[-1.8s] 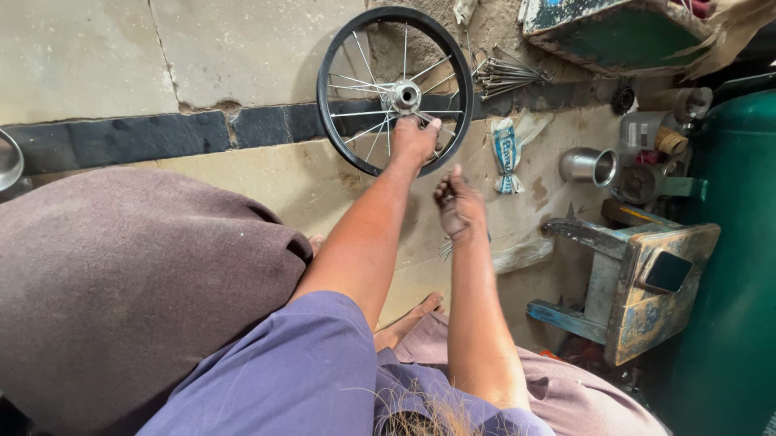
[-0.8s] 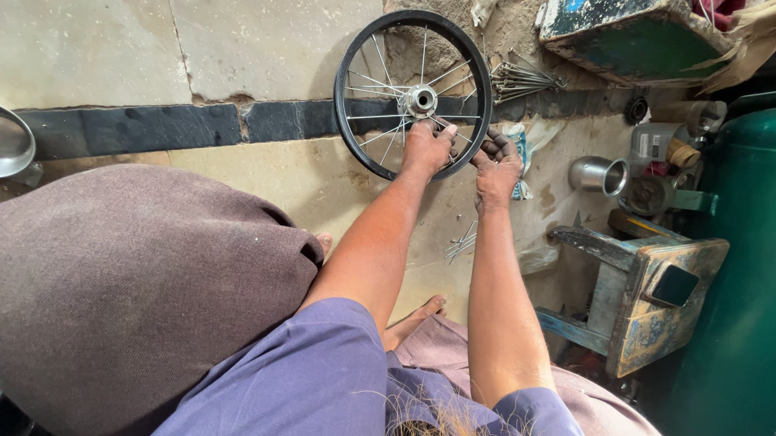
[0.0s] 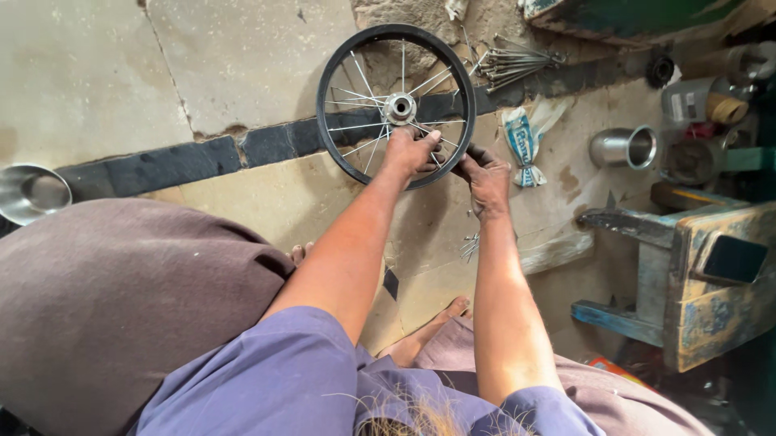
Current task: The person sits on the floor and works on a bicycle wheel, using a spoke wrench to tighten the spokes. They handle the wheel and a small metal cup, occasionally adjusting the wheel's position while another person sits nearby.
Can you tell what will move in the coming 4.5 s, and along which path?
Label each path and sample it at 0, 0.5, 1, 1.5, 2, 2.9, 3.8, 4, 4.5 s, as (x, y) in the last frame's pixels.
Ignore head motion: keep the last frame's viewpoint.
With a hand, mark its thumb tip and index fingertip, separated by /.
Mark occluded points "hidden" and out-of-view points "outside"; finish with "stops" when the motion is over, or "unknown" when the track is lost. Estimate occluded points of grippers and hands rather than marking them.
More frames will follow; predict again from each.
small black-rimmed bicycle wheel: (396, 107) (397, 110) (397, 116) (400, 117) (395, 106) (428, 124) (418, 123) (418, 118) (426, 110)
left hand: (438, 135)/(437, 138) (436, 137)/(436, 140) (432, 139)/(430, 142) (430, 138)/(428, 141) (428, 136)/(426, 138) (435, 171)/(428, 161) (446, 151)/(431, 145) (447, 150)/(433, 149) (451, 145)/(441, 145)
right hand: (463, 151)/(461, 146) (463, 154)/(462, 145) (462, 155)/(460, 148) (464, 157)/(461, 149) (461, 153)/(460, 145) (482, 157)/(488, 147) (476, 163)/(482, 153) (477, 160)/(480, 150) (487, 156)/(494, 144)

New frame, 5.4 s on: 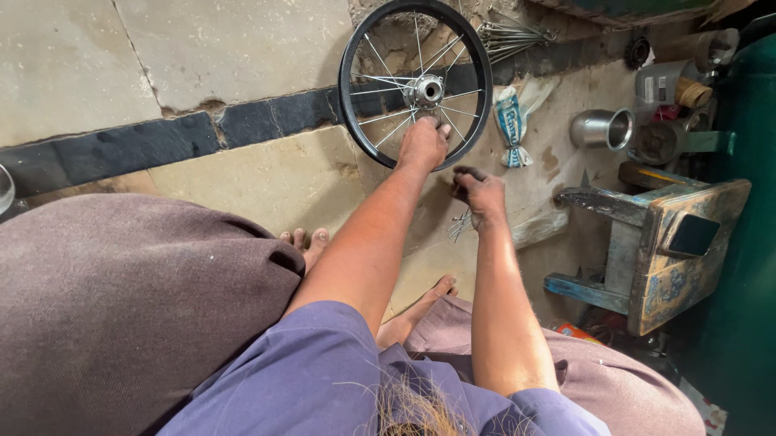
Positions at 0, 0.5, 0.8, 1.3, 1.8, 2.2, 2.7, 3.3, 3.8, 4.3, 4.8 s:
small black-rimmed bicycle wheel: (416, 86) (412, 83) (413, 84) (409, 83) (411, 85) (409, 84) (410, 82) (407, 81) (398, 75) (399, 65) (402, 36)
left hand: (446, 128)/(440, 126) (444, 124)/(439, 127) (443, 123)/(437, 125) (443, 125)/(438, 130) (440, 124)/(432, 121) (441, 121)/(431, 120) (441, 121)/(430, 121) (440, 120)/(426, 120) (399, 119)/(395, 113) (380, 92)/(374, 50) (395, 68)/(372, 60)
right hand: (458, 175)/(454, 170) (442, 163)/(442, 159) (443, 161)/(445, 158) (442, 163)/(452, 152) (439, 160)/(438, 157) (440, 161)/(440, 158) (439, 160)/(437, 155) (439, 160)/(438, 157) (425, 146)/(413, 162) (421, 134)/(414, 143) (427, 108)/(428, 124)

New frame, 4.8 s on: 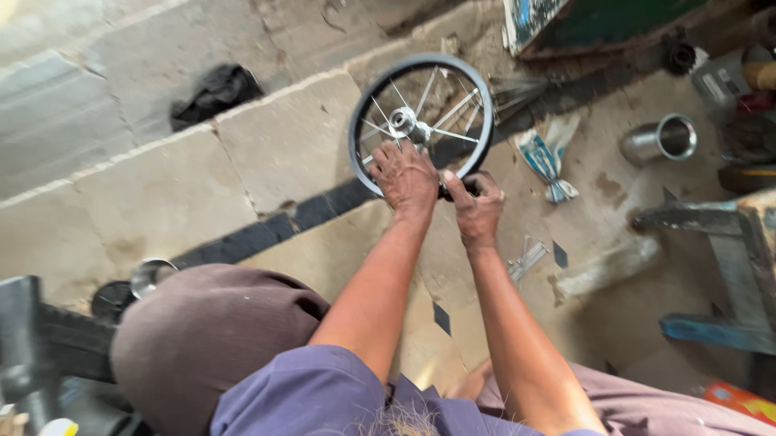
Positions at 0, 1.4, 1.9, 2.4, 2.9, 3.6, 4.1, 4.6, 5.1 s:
small black-rimmed bicycle wheel: (420, 127) (418, 142) (425, 151) (435, 150) (466, 140) (464, 142) (447, 154) (432, 149) (427, 147)
left hand: (422, 151)/(405, 149) (412, 166)/(406, 157) (416, 173)/(418, 172) (376, 131)/(360, 150) (446, 108)/(410, 121) (438, 109)/(403, 120) (401, 136)/(378, 134) (449, 178)/(447, 183) (456, 173)/(453, 183)
right hand: (448, 175)/(456, 188) (440, 197)/(441, 205) (452, 173)/(451, 171) (438, 176)/(439, 157) (462, 163)/(459, 161) (471, 166)/(463, 168) (457, 180)/(456, 180) (452, 185)/(451, 182) (460, 183)/(462, 176)

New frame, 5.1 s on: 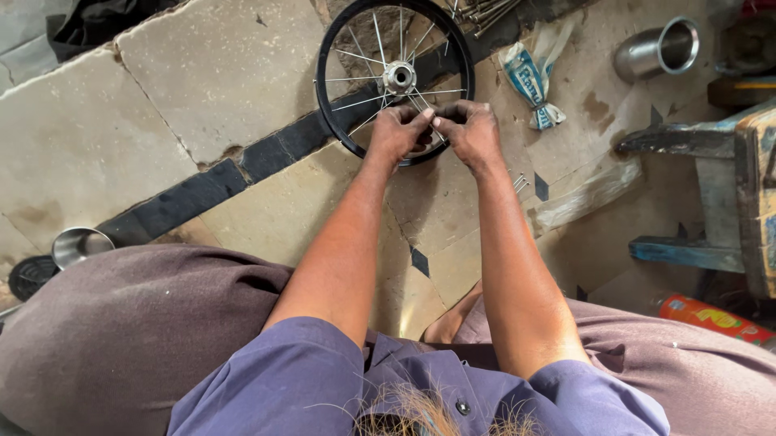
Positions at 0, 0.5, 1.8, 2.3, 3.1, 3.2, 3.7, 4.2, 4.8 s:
small black-rimmed bicycle wheel: (395, 80) (401, 78) (408, 81) (420, 92) (415, 94) (415, 93) (414, 95) (419, 89) (420, 86)
left hand: (431, 110)/(428, 122) (433, 110)/(433, 108) (441, 103)/(433, 104) (463, 114)/(460, 123) (465, 125)/(451, 124) (464, 125)/(451, 125) (464, 125)/(450, 127) (470, 121)/(457, 115) (474, 119)/(456, 116)
right hand: (436, 123)/(438, 114) (508, 116)/(510, 113) (492, 135)/(489, 134) (490, 142)/(489, 135) (478, 151)/(489, 136) (478, 150)/(493, 132) (475, 152)/(487, 136) (482, 144)/(481, 138) (479, 142)/(480, 136)

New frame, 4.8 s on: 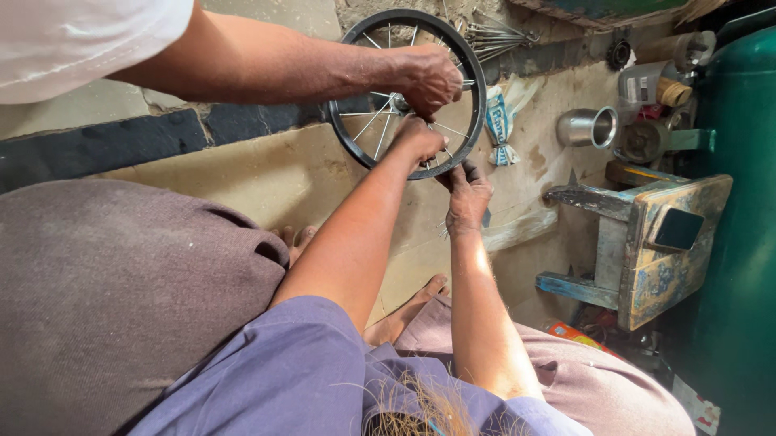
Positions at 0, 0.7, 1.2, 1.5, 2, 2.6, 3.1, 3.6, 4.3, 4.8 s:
small black-rimmed bicycle wheel: (407, 94) (410, 90) (413, 85) (410, 84) (407, 83) (407, 84) (403, 84) (391, 91) (392, 92) (391, 85)
left hand: (447, 140)/(428, 132) (448, 133)/(436, 133) (441, 118)/(419, 115) (444, 123)/(438, 123) (442, 120)/(439, 125) (442, 126)/(434, 119) (421, 135)/(415, 127) (425, 147)/(404, 142) (437, 139)/(415, 138) (438, 135)/(412, 134)
right hand: (453, 162)/(453, 157) (459, 155)/(460, 149) (466, 145)/(467, 141) (462, 145)/(461, 141) (461, 147)/(463, 140) (460, 146)/(455, 144) (459, 146)/(453, 144) (472, 156)/(471, 151) (455, 192)/(454, 185) (443, 169)/(440, 165)

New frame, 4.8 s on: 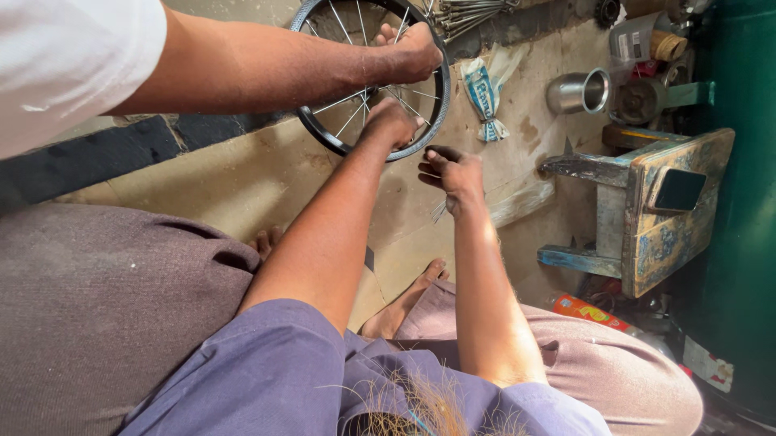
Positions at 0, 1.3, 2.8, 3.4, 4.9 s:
small black-rimmed bicycle wheel: (370, 73) (369, 71) (367, 73) (363, 72) (353, 75)
left hand: (424, 120)/(398, 121) (422, 117)/(394, 118) (419, 120)/(391, 113) (415, 132)/(395, 118) (401, 130)/(398, 123)
right hand: (431, 154)/(428, 150) (414, 147)/(417, 141) (414, 146)/(413, 144) (426, 141)/(424, 135) (426, 120)/(416, 128)

